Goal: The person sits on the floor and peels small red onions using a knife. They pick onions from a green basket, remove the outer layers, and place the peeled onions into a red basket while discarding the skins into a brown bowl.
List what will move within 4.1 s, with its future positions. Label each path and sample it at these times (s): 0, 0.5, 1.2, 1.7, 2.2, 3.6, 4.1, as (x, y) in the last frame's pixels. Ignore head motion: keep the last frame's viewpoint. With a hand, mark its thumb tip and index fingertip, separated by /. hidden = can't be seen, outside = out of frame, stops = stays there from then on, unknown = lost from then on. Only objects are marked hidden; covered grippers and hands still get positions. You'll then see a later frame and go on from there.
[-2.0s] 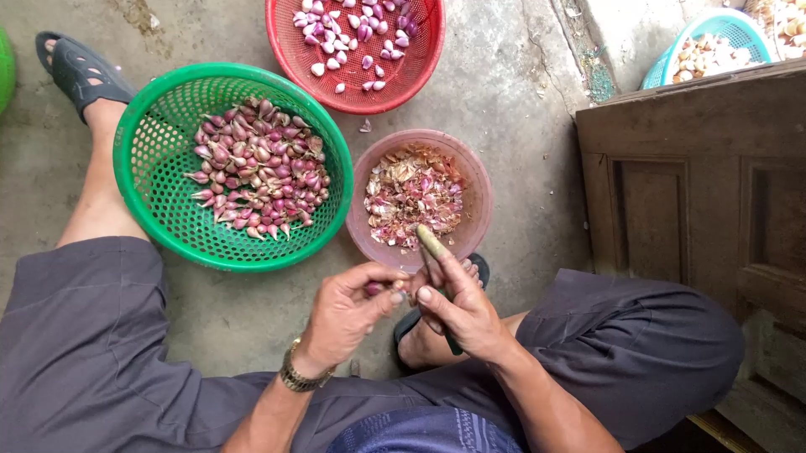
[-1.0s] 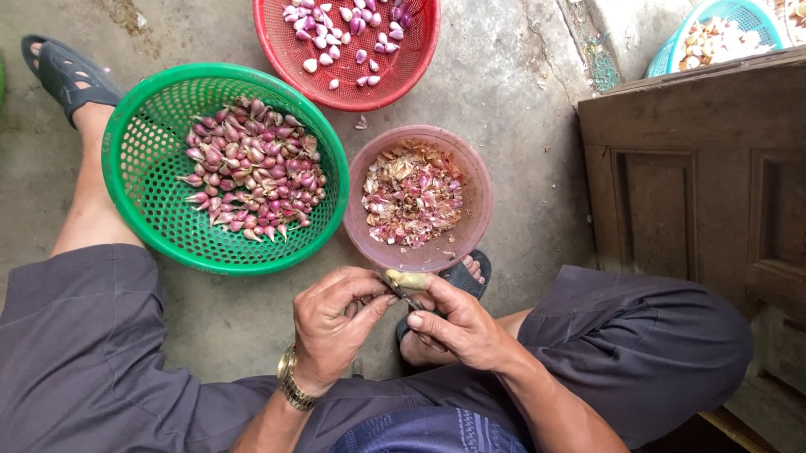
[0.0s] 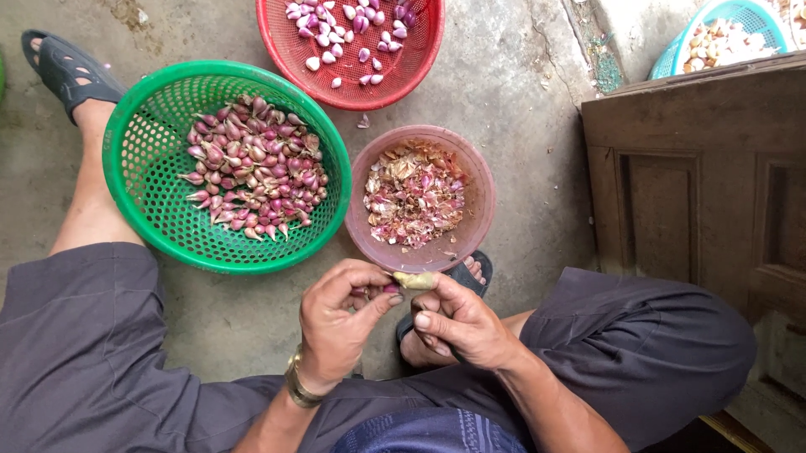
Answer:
green-handled knife: (421, 312) (415, 311) (423, 304) (425, 298) (432, 292) (441, 280) (442, 266)
small red onion: (390, 288) (383, 278) (391, 279) (392, 275) (383, 276) (378, 268) (360, 105)
left hand: (400, 298)/(389, 284) (382, 294)/(377, 272) (385, 291)/(388, 272) (385, 291)/(384, 266) (381, 287)/(375, 267) (370, 277)/(369, 261) (341, 103)/(350, 120)
right hand: (419, 319)/(402, 284) (415, 332)/(394, 276) (422, 319)/(403, 279) (422, 310)/(406, 270) (428, 303)/(416, 257) (433, 283)/(428, 240) (435, 264)/(435, 228)

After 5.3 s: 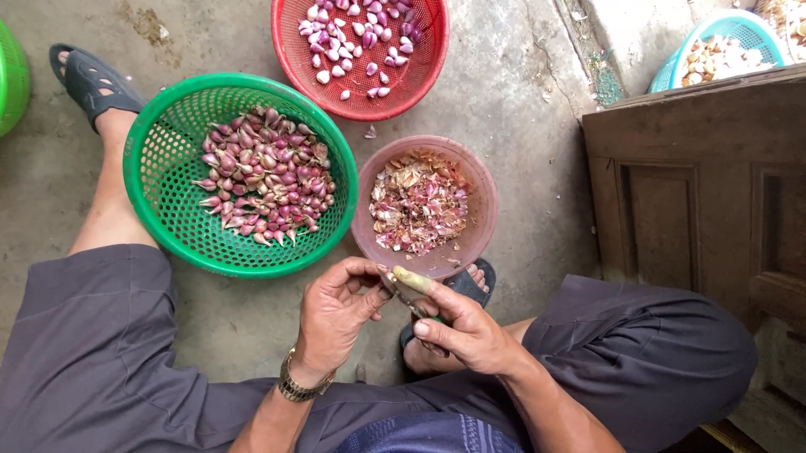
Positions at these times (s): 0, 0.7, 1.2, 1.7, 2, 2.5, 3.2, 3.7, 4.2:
small red onion: (385, 277) (392, 294) (399, 298) (384, 287) (389, 289) (387, 283) stops
left hand: (386, 297)/(381, 273) (398, 307)/(388, 294) (402, 312)/(395, 294) (392, 304)/(382, 285) (395, 300)/(388, 291) (386, 298)/(380, 271) (386, 294)/(392, 272) (387, 298)/(383, 279) (386, 293)/(392, 277)
right hand: (419, 334)/(400, 276) (419, 331)/(400, 283) (422, 327)/(404, 287) (418, 339)/(399, 287) (416, 333)/(398, 283) (418, 334)/(395, 280) (426, 317)/(407, 284) (416, 334)/(397, 278) (423, 322)/(403, 282)

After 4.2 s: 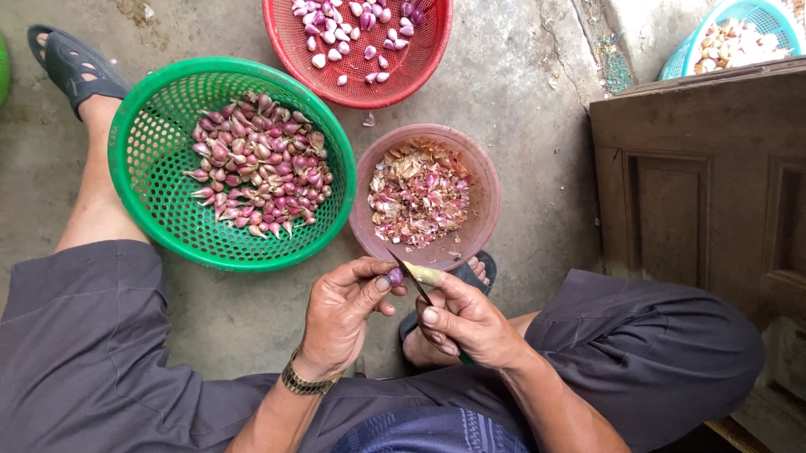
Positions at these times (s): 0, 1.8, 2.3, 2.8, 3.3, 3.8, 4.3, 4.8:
green-handled knife: (427, 301) (445, 273) (445, 277) (404, 259) (385, 246) (412, 329) (415, 309) (427, 305)
left hand: (387, 285)/(393, 269) (0, 366)/outside unknown
right hand: (425, 315)/(404, 274) (438, 275)/(435, 230) (440, 280)/(439, 229) (408, 275)/(398, 254) (395, 271)/(404, 259) (396, 348)/(383, 284) (412, 336)/(401, 265) (427, 317)/(405, 266)

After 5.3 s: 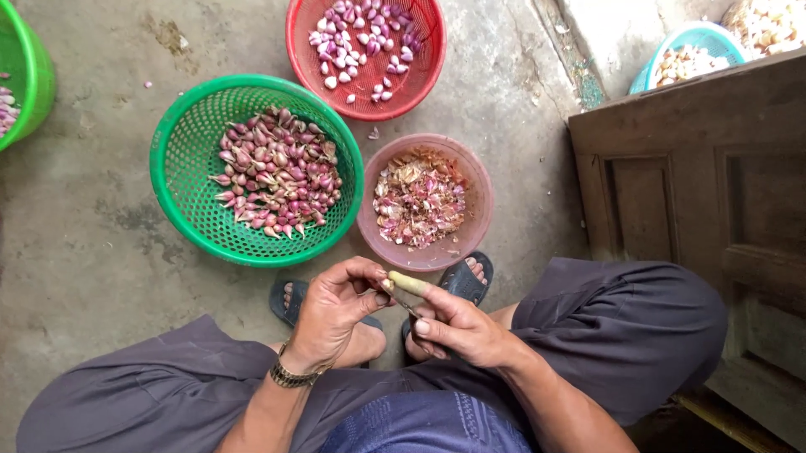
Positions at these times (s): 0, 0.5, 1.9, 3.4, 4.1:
green-handled knife: (413, 311) (414, 312) (434, 302) (424, 298) (426, 296)
left hand: (393, 298)/(383, 276) (392, 296)/(377, 282) (397, 283)/(388, 268) (385, 278)/(377, 273) (389, 286)/(380, 277)
right hand: (421, 323)/(397, 280) (418, 332)/(394, 283) (422, 299)/(410, 260) (426, 301)/(404, 264) (429, 302)/(409, 264)

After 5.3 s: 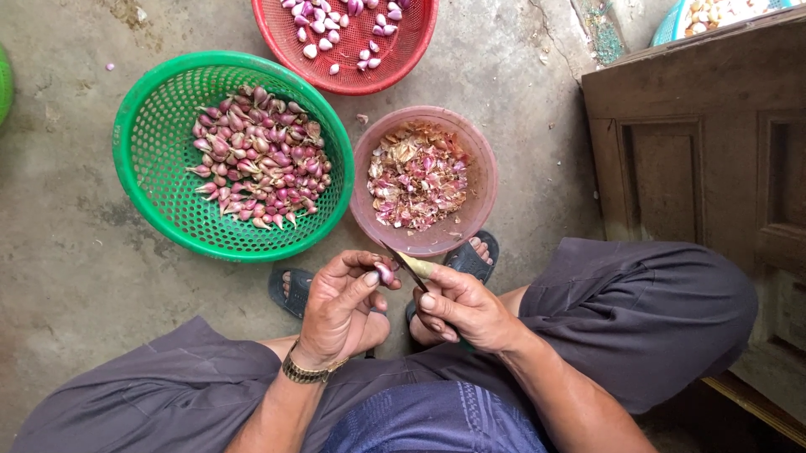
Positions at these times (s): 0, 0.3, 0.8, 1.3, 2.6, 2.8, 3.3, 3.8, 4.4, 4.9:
green-handled knife: (423, 288) (421, 291) (420, 293) (424, 286) (414, 300) (413, 301) (409, 300) (418, 293) (410, 298) (420, 292)
right hand: (426, 299)/(405, 260) (420, 304)/(399, 260) (417, 303)/(394, 262) (420, 299)/(403, 247) (411, 315)/(387, 267) (412, 314)/(389, 267) (415, 310)/(390, 264) (418, 301)/(395, 260) (412, 313)/(388, 269) (418, 304)/(396, 258)

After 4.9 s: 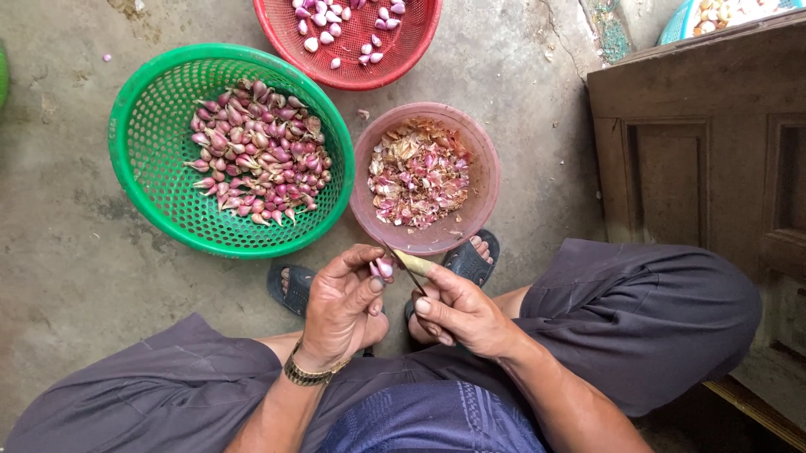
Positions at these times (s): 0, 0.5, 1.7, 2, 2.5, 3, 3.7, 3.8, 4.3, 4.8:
green-handled knife: (422, 291) (426, 282) (421, 287) (424, 281) (433, 273) (439, 269) (428, 273) (427, 272) (417, 294) (410, 301)
left hand: (383, 278)/(380, 252) (374, 269)/(380, 244) (381, 268)/(379, 260) (378, 265)/(381, 256) (386, 276)/(383, 260) (303, 127)/(287, 109) (317, 203)/(316, 199) (317, 205)/(319, 202) (387, 274)/(385, 258) (392, 281)/(380, 270)
right hand: (420, 303)/(398, 257) (424, 291)/(404, 248) (416, 299)/(398, 254) (419, 294)/(406, 244) (425, 281)/(414, 235) (434, 262)/(423, 223) (415, 278)/(407, 229) (417, 278)/(409, 229) (419, 306)/(395, 255) (409, 321)/(385, 267)

